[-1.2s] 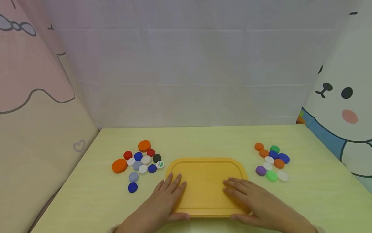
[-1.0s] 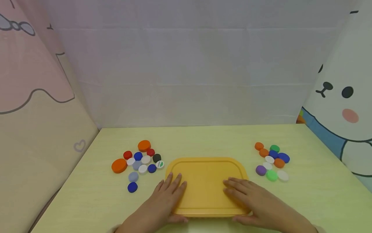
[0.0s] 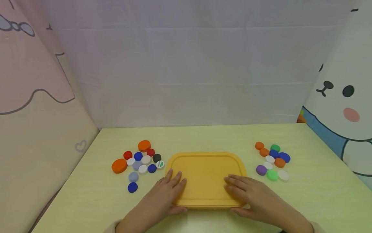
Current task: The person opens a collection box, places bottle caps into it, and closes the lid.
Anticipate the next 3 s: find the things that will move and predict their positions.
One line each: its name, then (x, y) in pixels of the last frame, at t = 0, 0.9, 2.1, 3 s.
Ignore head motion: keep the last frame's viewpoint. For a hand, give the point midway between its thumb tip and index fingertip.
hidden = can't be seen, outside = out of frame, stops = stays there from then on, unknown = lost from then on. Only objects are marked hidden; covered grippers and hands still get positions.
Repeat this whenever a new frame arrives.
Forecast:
yellow plastic lid: (207, 179) (207, 178) (207, 174) (206, 164)
left hand: (186, 195) (186, 206) (187, 196) (174, 166)
right hand: (227, 198) (226, 203) (233, 194) (239, 173)

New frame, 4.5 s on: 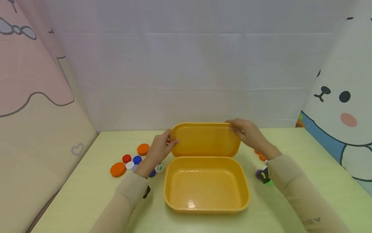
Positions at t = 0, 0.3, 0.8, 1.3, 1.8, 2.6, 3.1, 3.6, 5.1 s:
yellow plastic lid: (205, 139) (204, 139) (205, 140) (205, 144) (206, 147) stops
left hand: (177, 138) (177, 137) (174, 137) (176, 142) (177, 145) (177, 143) (179, 146) (173, 158) (168, 171)
right hand: (227, 126) (224, 124) (221, 124) (222, 131) (221, 137) (226, 132) (240, 135) (253, 141) (258, 148)

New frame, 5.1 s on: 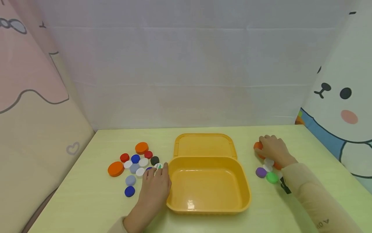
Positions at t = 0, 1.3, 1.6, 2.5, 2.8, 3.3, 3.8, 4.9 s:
small orange bottle cap: (258, 146) (225, 157) (217, 169) (217, 178) stops
right hand: (258, 146) (226, 159) (217, 170) (215, 179) (217, 176) (229, 163) (252, 159) (260, 173)

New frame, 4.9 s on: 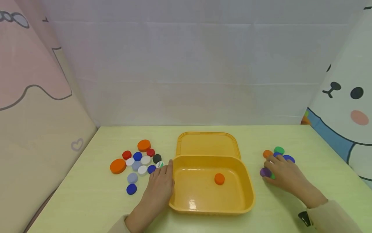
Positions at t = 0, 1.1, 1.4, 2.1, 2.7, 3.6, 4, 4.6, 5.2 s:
purple bottle cap: (265, 172) (242, 165) (230, 175) (225, 189) stops
right hand: (264, 174) (241, 167) (230, 175) (224, 190) (225, 191) (240, 163) (255, 155) (267, 153) (268, 155)

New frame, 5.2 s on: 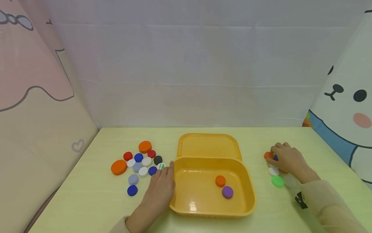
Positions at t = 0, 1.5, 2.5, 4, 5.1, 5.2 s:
small orange bottle cap: (269, 156) (234, 167) (231, 182) stops
right hand: (269, 158) (234, 168) (232, 184) (254, 165) (278, 183) (278, 184)

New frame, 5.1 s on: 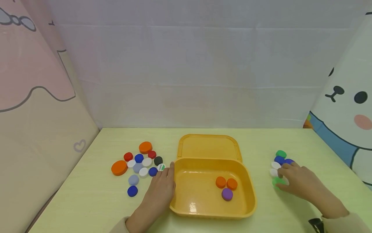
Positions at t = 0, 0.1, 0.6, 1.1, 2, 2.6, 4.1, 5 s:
light green bottle cap: (278, 182) (278, 182) (278, 183) (273, 176) (238, 174) (219, 188) (216, 193) (216, 193)
right hand: (278, 184) (278, 185) (277, 186) (273, 179) (237, 176) (218, 189) (226, 179) (266, 167)

